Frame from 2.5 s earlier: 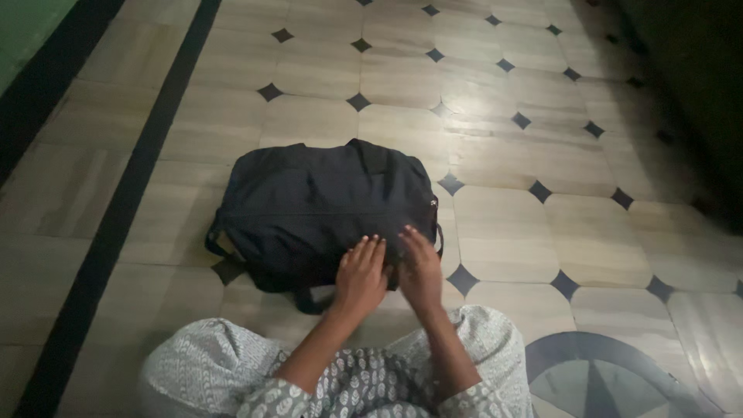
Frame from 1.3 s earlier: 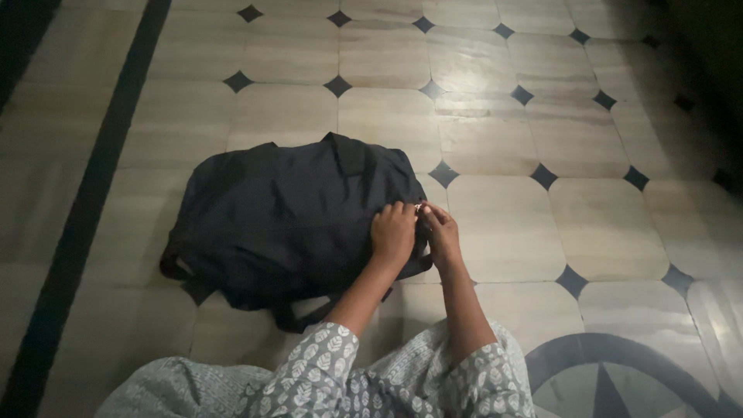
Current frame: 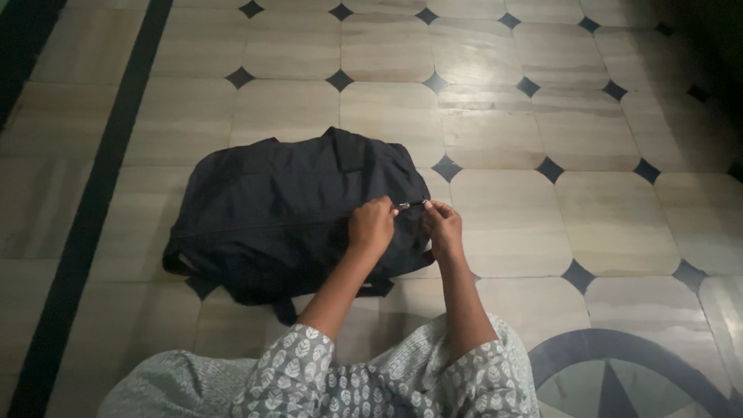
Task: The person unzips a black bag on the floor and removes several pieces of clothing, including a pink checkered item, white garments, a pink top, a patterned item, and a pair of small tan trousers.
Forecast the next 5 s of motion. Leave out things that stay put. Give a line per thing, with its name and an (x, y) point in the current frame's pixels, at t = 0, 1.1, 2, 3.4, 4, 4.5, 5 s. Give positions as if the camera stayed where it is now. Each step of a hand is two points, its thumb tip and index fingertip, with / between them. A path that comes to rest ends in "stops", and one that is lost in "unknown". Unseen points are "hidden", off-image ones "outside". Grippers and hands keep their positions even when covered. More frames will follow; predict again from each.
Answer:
left hand: (397, 209)/(388, 212) (389, 210)/(381, 210) (373, 212)/(366, 212) (367, 213)/(360, 214) (365, 215)/(359, 214) (361, 217)/(356, 217) (355, 214)/(350, 214)
right hand: (428, 204)/(428, 204) (421, 200)/(422, 201) (422, 201)/(425, 201) (386, 203)/(400, 206) (389, 203)/(398, 211) (396, 203)/(405, 209) (386, 201)/(402, 202)

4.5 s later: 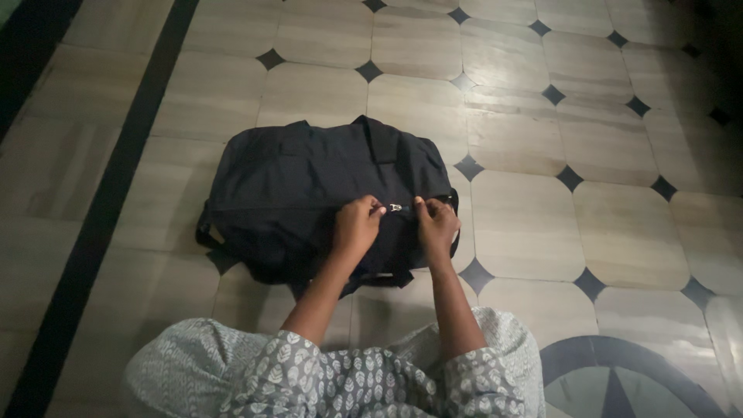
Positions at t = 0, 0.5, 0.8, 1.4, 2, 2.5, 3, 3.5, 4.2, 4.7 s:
black duffel bag: (330, 202) (328, 200) (328, 202) (332, 204) (335, 203) (337, 206) (343, 202) (344, 203) (340, 203) (347, 204)
left hand: (384, 208)/(378, 208) (379, 204)/(373, 203) (378, 207)/(372, 206) (365, 211)/(359, 210) (379, 213)/(374, 210) (367, 211)/(361, 208) (356, 210)/(353, 209) (344, 208)/(340, 207) (346, 212)/(340, 210) (346, 213)/(342, 211)
right hand: (417, 199)/(425, 206) (410, 195)/(423, 198) (400, 198)/(407, 206) (407, 201)/(414, 210) (401, 203)/(409, 206) (404, 205)/(409, 210) (407, 204)/(413, 210) (408, 203)/(414, 208) (361, 206)/(370, 205) (371, 201)/(378, 205)

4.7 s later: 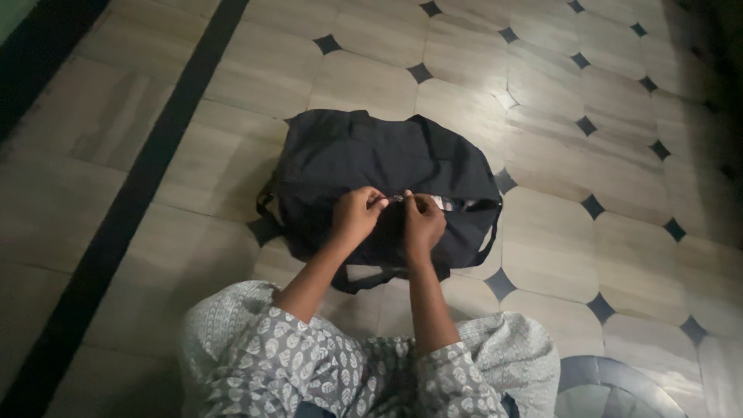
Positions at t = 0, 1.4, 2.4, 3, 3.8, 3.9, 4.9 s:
left hand: (385, 201)/(380, 198) (353, 194)/(346, 190) (354, 194)/(347, 191) (335, 189)/(330, 186) (337, 189)/(328, 185) (335, 189)/(327, 185) (278, 181)/(271, 183)
right hand: (409, 192)/(414, 198) (414, 196)/(420, 198) (384, 191)/(385, 201) (386, 190)/(387, 202) (357, 181)/(364, 193) (357, 181)/(365, 194) (365, 182)/(371, 197)

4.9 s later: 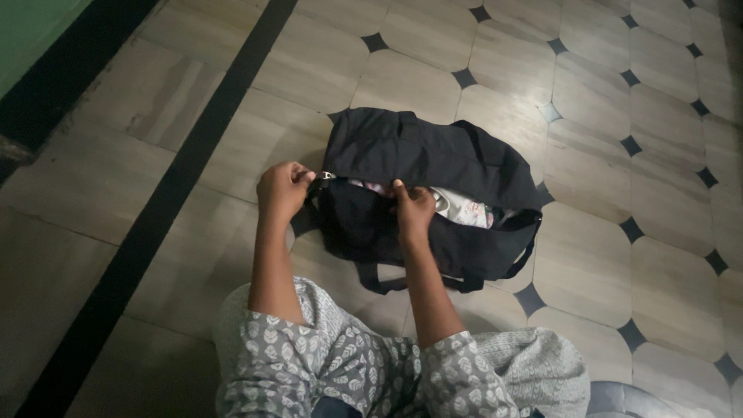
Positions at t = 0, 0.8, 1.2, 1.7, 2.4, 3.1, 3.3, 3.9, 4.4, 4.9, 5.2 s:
black duffel bag: (425, 196) (424, 196) (422, 198) (417, 200) (417, 214) stops
left hand: (312, 174)/(305, 176) (310, 163)/(296, 159) (373, 191)/(367, 186) (367, 193)/(348, 152) (355, 203)/(355, 163) (352, 179)/(362, 165) (344, 179)/(362, 165) (338, 178)/(358, 157) (377, 194)/(380, 172) (442, 250)/(414, 221) (437, 249)/(416, 215)
right hand: (397, 182)/(402, 197) (417, 198)/(423, 195) (439, 240)/(446, 234) (434, 283)/(433, 276) (430, 329)/(433, 315) (515, 221)/(515, 210) (522, 212)/(521, 198) (518, 204)/(517, 195) (494, 228)/(498, 218) (467, 229)/(482, 217) (451, 224)/(474, 209)

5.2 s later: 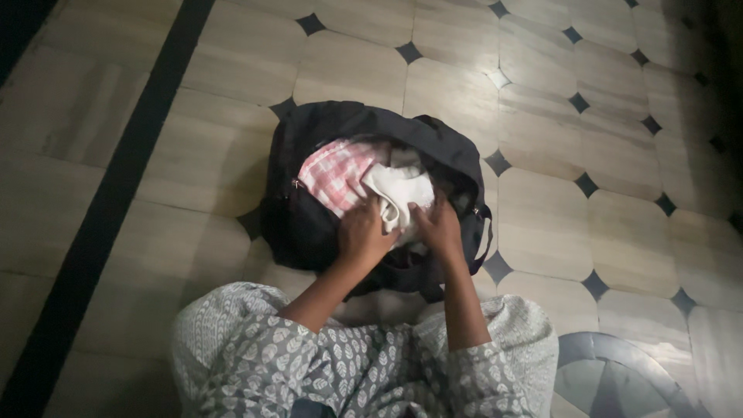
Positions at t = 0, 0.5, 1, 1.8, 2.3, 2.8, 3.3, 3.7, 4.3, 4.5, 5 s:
pink checkered and white clothing: (369, 185) (368, 188) (373, 187) (384, 189) (390, 186) (396, 188) (411, 192) (439, 202) (445, 213) (443, 212) (469, 228)
left hand: (400, 231)/(376, 199) (388, 229)/(382, 219) (388, 221)/(364, 198) (403, 216)/(397, 200) (409, 216)/(385, 190) (411, 219)/(405, 207) (394, 215)/(360, 194) (396, 219)/(370, 179) (386, 228)/(394, 213) (385, 229)/(393, 215) (411, 235)/(406, 213)
right hand: (411, 204)/(433, 187) (407, 214)/(429, 195) (404, 217)/(422, 196) (408, 224)/(428, 204) (410, 233)/(429, 209) (415, 236)/(435, 211) (421, 240)/(442, 215) (430, 248)/(451, 217) (440, 253)/(462, 199) (478, 241)/(463, 199) (460, 241)/(451, 201)

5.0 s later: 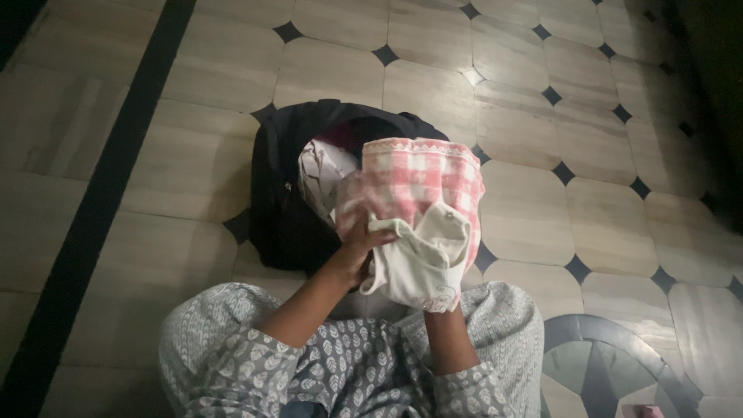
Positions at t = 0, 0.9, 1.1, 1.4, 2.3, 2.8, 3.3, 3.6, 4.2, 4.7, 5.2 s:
pink checkered and white clothing: (411, 217) (438, 216) (443, 220) (469, 223) (562, 214) (537, 221) (519, 227) (522, 228) (529, 223) stops
left hand: (395, 234)/(390, 212) (405, 238)/(373, 190) (411, 245)/(387, 194) (440, 245)/(435, 212) (530, 216)/(529, 202) (520, 231)/(507, 210) (502, 250)/(486, 226) (502, 246)/(491, 232) (514, 258)/(509, 242) (476, 237)/(475, 217) (360, 213)/(349, 184)
right hand: (443, 237)/(434, 198) (445, 231)/(441, 201) (450, 234)/(446, 205) (474, 238)/(470, 211) (616, 254)/(593, 230) (562, 267)/(574, 266) (537, 258)/(544, 261) (540, 261)/(547, 263) (544, 253)/(552, 245) (484, 230)/(482, 217) (403, 231)/(403, 219)

